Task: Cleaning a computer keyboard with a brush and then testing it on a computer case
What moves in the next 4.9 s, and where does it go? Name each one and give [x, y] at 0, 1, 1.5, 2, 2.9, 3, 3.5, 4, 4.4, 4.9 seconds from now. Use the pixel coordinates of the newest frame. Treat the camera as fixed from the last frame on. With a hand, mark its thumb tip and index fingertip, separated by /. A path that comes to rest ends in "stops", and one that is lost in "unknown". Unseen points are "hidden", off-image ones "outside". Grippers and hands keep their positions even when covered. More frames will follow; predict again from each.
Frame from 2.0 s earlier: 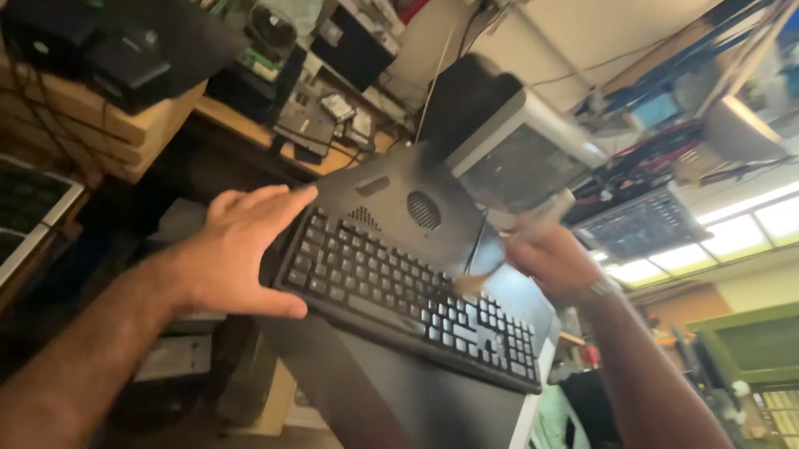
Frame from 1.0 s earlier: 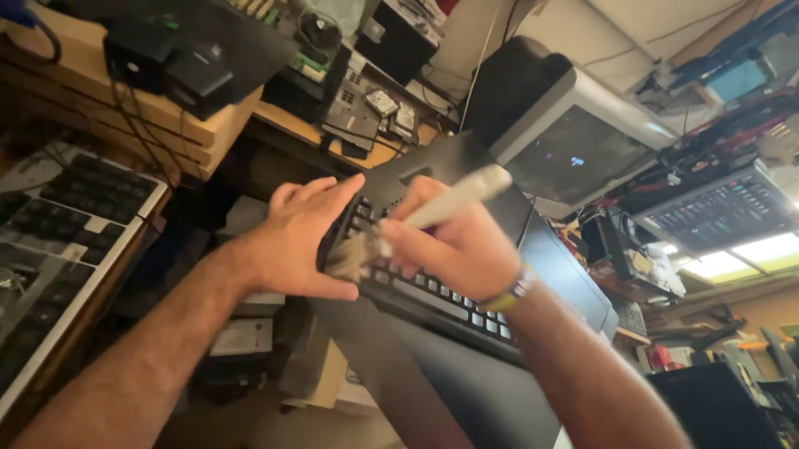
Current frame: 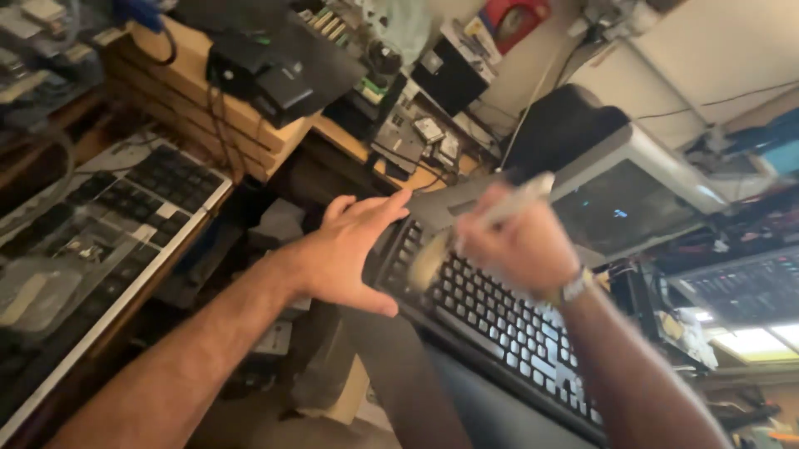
wooden-handled paintbrush: [481, 222] [482, 184] [499, 194] [479, 219] [526, 221] [599, 271] [651, 330] [675, 391] [657, 395] [709, 407]
left hand: [395, 318]/[409, 187] [401, 329]/[409, 194] [402, 324]/[411, 193] [407, 323]/[418, 194] [389, 323]/[420, 209] [388, 323]/[415, 205] [387, 324]/[420, 209] stops
right hand: [459, 229]/[468, 226] [459, 192]/[461, 192] [474, 203]/[481, 212] [442, 233]/[453, 237] [506, 213]/[526, 238] [580, 257]/[580, 274] [660, 325]/[691, 277] [665, 378]/[695, 419] [662, 375]/[680, 415] [698, 393]/[718, 433]

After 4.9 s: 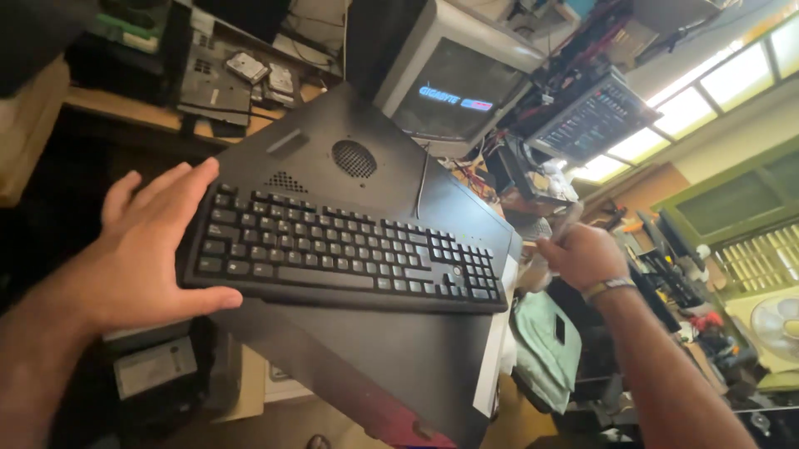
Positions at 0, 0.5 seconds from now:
wooden-handled paintbrush: [549, 247] [520, 221]
right hand: [539, 240]/[560, 264] [506, 206]/[535, 197]

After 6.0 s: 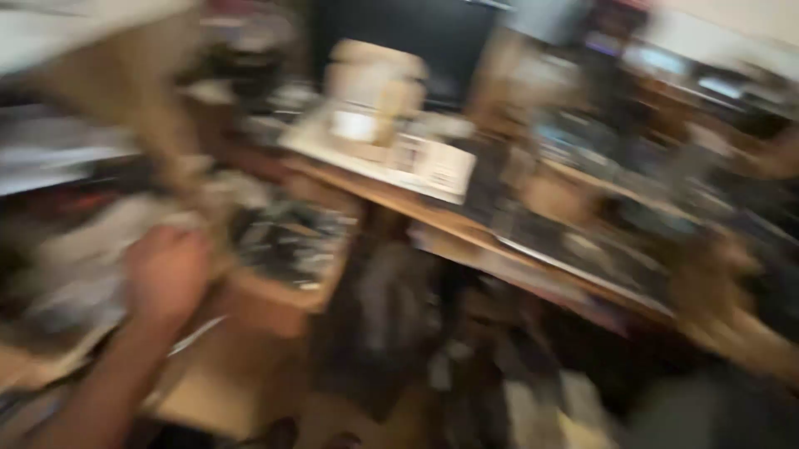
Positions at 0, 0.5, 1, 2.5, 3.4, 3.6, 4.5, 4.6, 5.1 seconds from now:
left hand: [199, 251]/[191, 255] [596, 407]/[614, 385] outside outside outside outside outside stops

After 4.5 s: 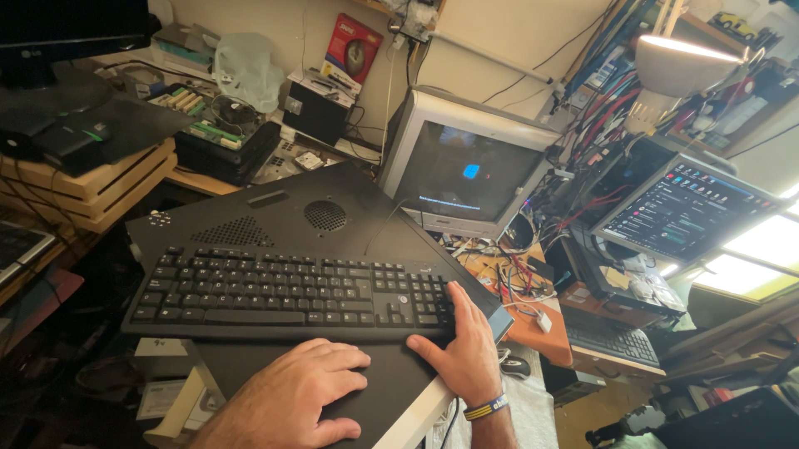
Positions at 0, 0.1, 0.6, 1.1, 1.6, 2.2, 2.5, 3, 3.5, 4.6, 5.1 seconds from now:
right hand: [412, 339]/[452, 284] [412, 339]/[452, 284] [412, 339]/[452, 284] [412, 339]/[452, 284] [426, 342]/[468, 305] [432, 339]/[462, 318] stops

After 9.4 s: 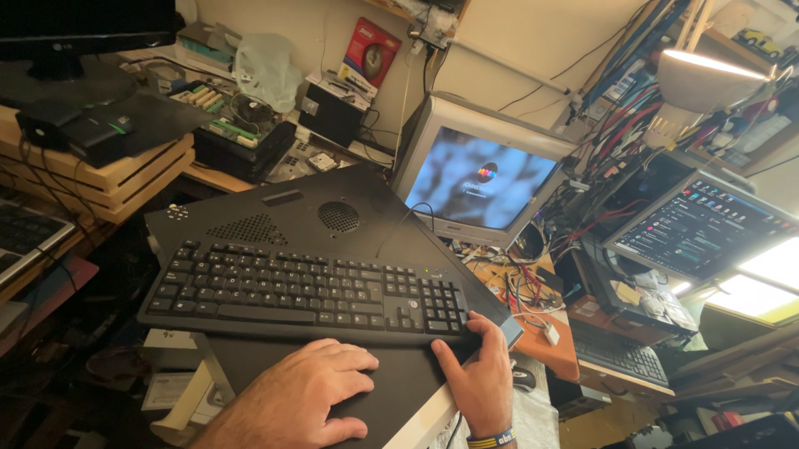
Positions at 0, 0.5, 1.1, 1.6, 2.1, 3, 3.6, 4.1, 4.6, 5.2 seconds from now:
black computer keyboard: [307, 293] [307, 293] [307, 293] [307, 293] [307, 293] [307, 293] [299, 305] [193, 261] [220, 246] [263, 233]
left hand: [366, 436]/[364, 393] [366, 436]/[364, 393] [365, 436]/[364, 393] [366, 437]/[363, 394] [366, 437]/[364, 395] [366, 431]/[374, 388] [114, 297]/[125, 268] [127, 298]/[156, 252] [158, 292]/[177, 276] [192, 253]/[213, 241]
right hand: [440, 345]/[470, 326] [439, 345]/[470, 327] [439, 345]/[469, 326] [440, 346]/[469, 327] [440, 346]/[469, 327] [442, 344]/[475, 318] [450, 344]/[482, 323] [446, 349]/[475, 318] [461, 339]/[484, 306] [478, 296]/[497, 288]

